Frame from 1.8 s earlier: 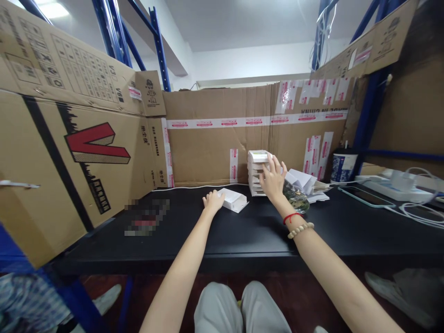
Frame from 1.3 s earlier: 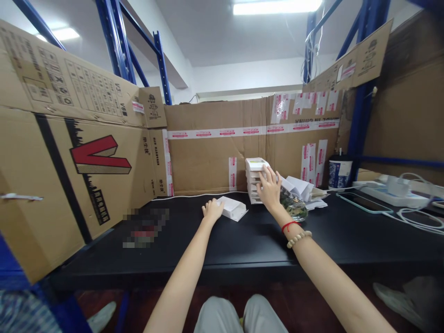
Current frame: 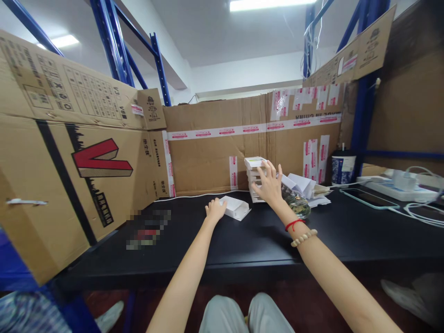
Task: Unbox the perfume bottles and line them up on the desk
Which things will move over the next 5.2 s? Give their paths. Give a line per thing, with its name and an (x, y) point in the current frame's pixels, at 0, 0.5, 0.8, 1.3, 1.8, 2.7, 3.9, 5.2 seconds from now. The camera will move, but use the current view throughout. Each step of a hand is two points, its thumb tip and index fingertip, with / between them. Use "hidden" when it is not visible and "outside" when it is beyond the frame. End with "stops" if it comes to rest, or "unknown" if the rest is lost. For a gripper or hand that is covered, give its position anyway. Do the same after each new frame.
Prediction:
left hand: (224, 202)/(220, 202) (225, 202)/(220, 201) (224, 202)/(220, 201) (224, 201)/(221, 201) (225, 201)/(220, 201) (225, 201)/(220, 201) (225, 201)/(220, 201) (239, 206)/(237, 200)
right hand: (254, 181)/(256, 169) (254, 183)/(257, 170) (256, 181)/(262, 168) (256, 178)/(257, 175) (270, 168)/(275, 167) (262, 168)/(260, 163) (271, 165)/(266, 163) (247, 207)/(241, 205)

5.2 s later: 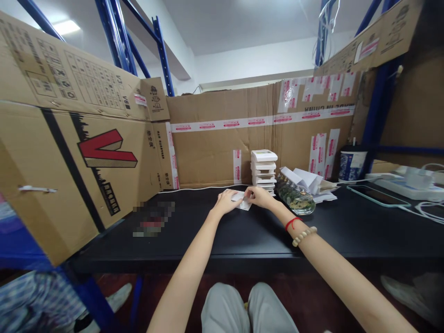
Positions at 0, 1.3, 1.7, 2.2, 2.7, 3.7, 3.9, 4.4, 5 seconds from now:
white perfume box with window: (238, 198) (238, 198) (238, 198) (237, 198) (231, 196) (229, 193) (229, 194) (227, 193) (225, 193)
left hand: (242, 200)/(240, 194) (240, 201)/(240, 194) (241, 199)/(239, 194) (238, 197)/(236, 192) (219, 192)/(217, 188) (240, 197)/(229, 183) (241, 198)/(231, 182) (238, 196)/(233, 183) (236, 193)/(230, 181)
right hand: (250, 200)/(244, 199) (243, 210)/(243, 201) (244, 209)/(244, 199) (243, 208)/(244, 198) (245, 207)/(246, 196) (248, 206)/(243, 193) (248, 201)/(244, 191) (243, 200)/(242, 191) (242, 198)/(247, 199)

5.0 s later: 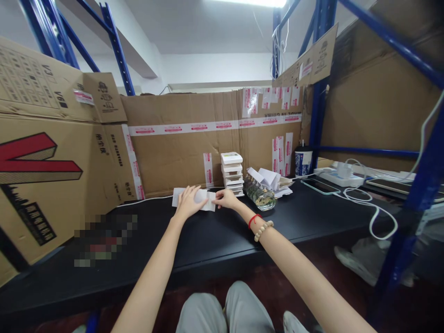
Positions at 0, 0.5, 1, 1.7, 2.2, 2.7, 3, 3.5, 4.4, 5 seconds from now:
white perfume box with window: (195, 199) (195, 195) (190, 194) (184, 196) (183, 195) (181, 195) (191, 195) stops
white cardboard box insert: (212, 199) (210, 194) (207, 193) (210, 181) (205, 192) (205, 196) (211, 172) (261, 151) (272, 171) (274, 175)
left hand: (206, 198)/(200, 186) (210, 206)/(202, 182) (196, 203)/(197, 182) (195, 200)/(194, 189) unknown
right hand: (213, 202)/(217, 202) (215, 190)/(216, 194) (214, 189)/(214, 192) (225, 176)/(225, 174) (218, 187)/(216, 188) (209, 187)/(214, 190) (215, 179)/(220, 174) (262, 161)/(269, 159) (275, 170)/(277, 169) (268, 164)/(269, 160)

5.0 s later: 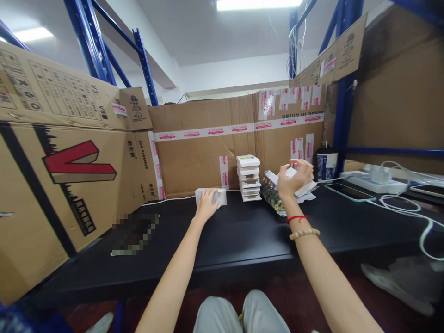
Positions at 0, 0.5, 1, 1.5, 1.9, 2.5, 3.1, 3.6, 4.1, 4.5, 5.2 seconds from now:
white perfume box with window: (211, 197) (218, 199) (225, 199) (225, 200) (225, 200) (224, 199) (220, 197) (222, 207) (225, 172) (249, 158) (220, 190)
left hand: (216, 200)/(218, 190) (217, 205)/(213, 190) (226, 204)/(226, 194) (189, 199)/(177, 196) (176, 204)/(161, 206) (193, 200)/(195, 197) (199, 191)/(206, 195) (206, 193)/(209, 198) (198, 192)/(201, 196) (207, 191)/(209, 194) (217, 195)/(215, 189)
right hand: (288, 167)/(289, 162) (235, 197)/(231, 187) (228, 208)/(226, 194) (235, 199)/(234, 199) (235, 199)/(235, 202) (236, 200)/(234, 201) (236, 192)/(234, 188) (224, 204)/(225, 195) (232, 185)/(237, 173) (251, 172)/(263, 159) (227, 198)/(225, 182)

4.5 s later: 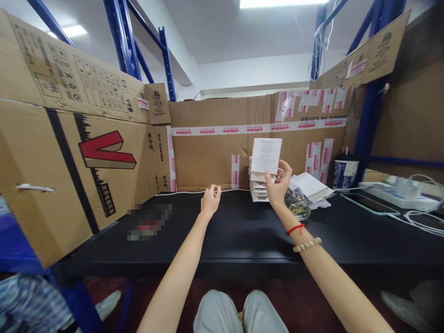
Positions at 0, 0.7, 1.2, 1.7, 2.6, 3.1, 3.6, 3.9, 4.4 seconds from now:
white perfume box with window: (265, 158) (232, 187) (234, 195) (236, 196) (226, 180) (228, 188) (230, 190) (229, 197) (228, 191)
left hand: (219, 188)/(219, 191) (228, 192)/(227, 186) (228, 199)/(233, 192) (230, 201)/(235, 194) (222, 187)/(219, 184) (218, 181)/(224, 185) (219, 180)/(228, 186) (224, 182)/(232, 190) (213, 184)/(228, 188)
right hand: (265, 172)/(279, 161) (238, 196)/(238, 180) (238, 200)/(236, 193) (239, 201)/(238, 195) (243, 191)/(243, 178) (233, 200)/(234, 194) (237, 202)/(232, 184) (232, 212)/(231, 184) (234, 203)/(233, 182)

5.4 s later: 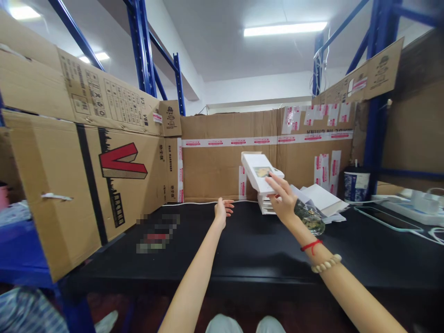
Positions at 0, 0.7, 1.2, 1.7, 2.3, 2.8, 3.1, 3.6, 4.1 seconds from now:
white perfume box with window: (259, 171) (270, 166) stops
round glass perfume bottle: (313, 225) (313, 225) (313, 225) (313, 225) (312, 225) (302, 224) (283, 224) (266, 222) (265, 223)
left hand: (221, 197)/(234, 201) (226, 200)/(231, 199) (227, 200)/(231, 200) (227, 200)/(230, 199) (228, 200)/(230, 201) (245, 211)/(246, 213) (266, 223)/(264, 219) (264, 225)/(263, 221) (258, 228)/(260, 222)
right hand: (271, 188)/(263, 180) (277, 171)/(269, 164) (281, 168)/(271, 164) (277, 172)/(273, 160) (308, 212)/(310, 212) (305, 215)/(303, 216) (282, 215)/(279, 213) (329, 227)/(324, 227) (331, 231)/(328, 232)

